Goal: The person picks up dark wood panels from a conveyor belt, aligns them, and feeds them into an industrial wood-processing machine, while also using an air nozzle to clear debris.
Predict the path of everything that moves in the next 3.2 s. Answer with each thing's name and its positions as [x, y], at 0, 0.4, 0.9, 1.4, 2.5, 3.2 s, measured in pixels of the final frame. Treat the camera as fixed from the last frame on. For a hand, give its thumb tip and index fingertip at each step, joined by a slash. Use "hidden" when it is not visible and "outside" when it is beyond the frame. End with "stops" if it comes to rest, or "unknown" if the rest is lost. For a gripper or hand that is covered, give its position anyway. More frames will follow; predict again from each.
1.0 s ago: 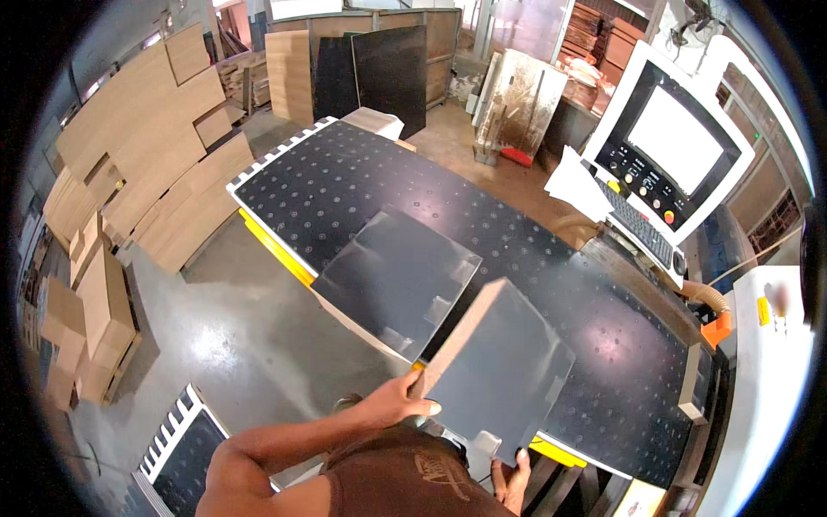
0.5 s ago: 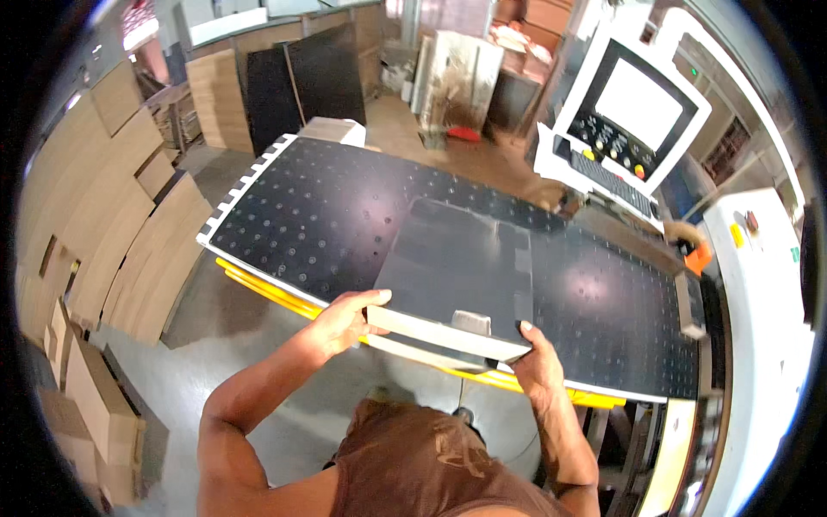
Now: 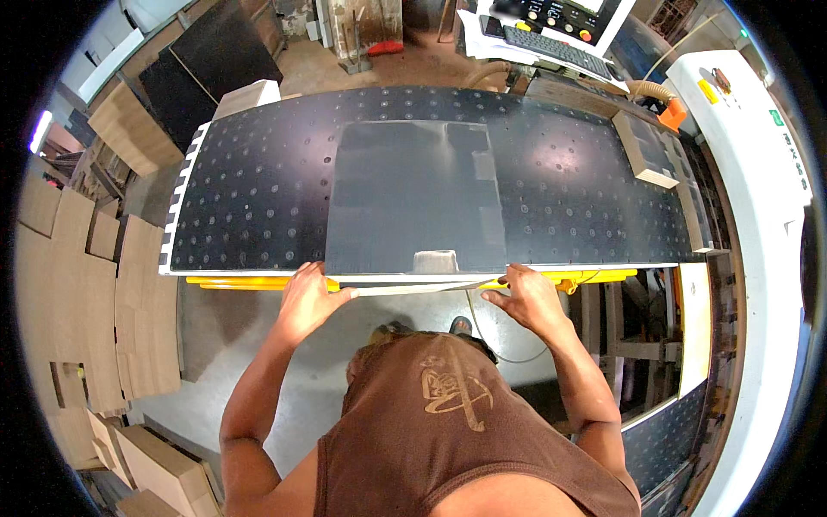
dark wood panel stack with tape: [413, 198] [412, 198] [413, 198] [414, 197] [414, 202] [448, 212]
dark wood panel stack with tape: [413, 222] [412, 220] [412, 219] [413, 220] [415, 221] [433, 228]
left hand: [350, 294]/[332, 277] [348, 294]/[336, 276] [322, 166]/[342, 177] [328, 215]/[335, 207] [350, 296]/[339, 289] [246, 145]/[235, 150]
right hand: [489, 294]/[507, 284] [483, 285]/[506, 278] [488, 167]/[469, 171] [496, 217]/[485, 207] [489, 289]/[516, 278] [362, 330]/[359, 322]

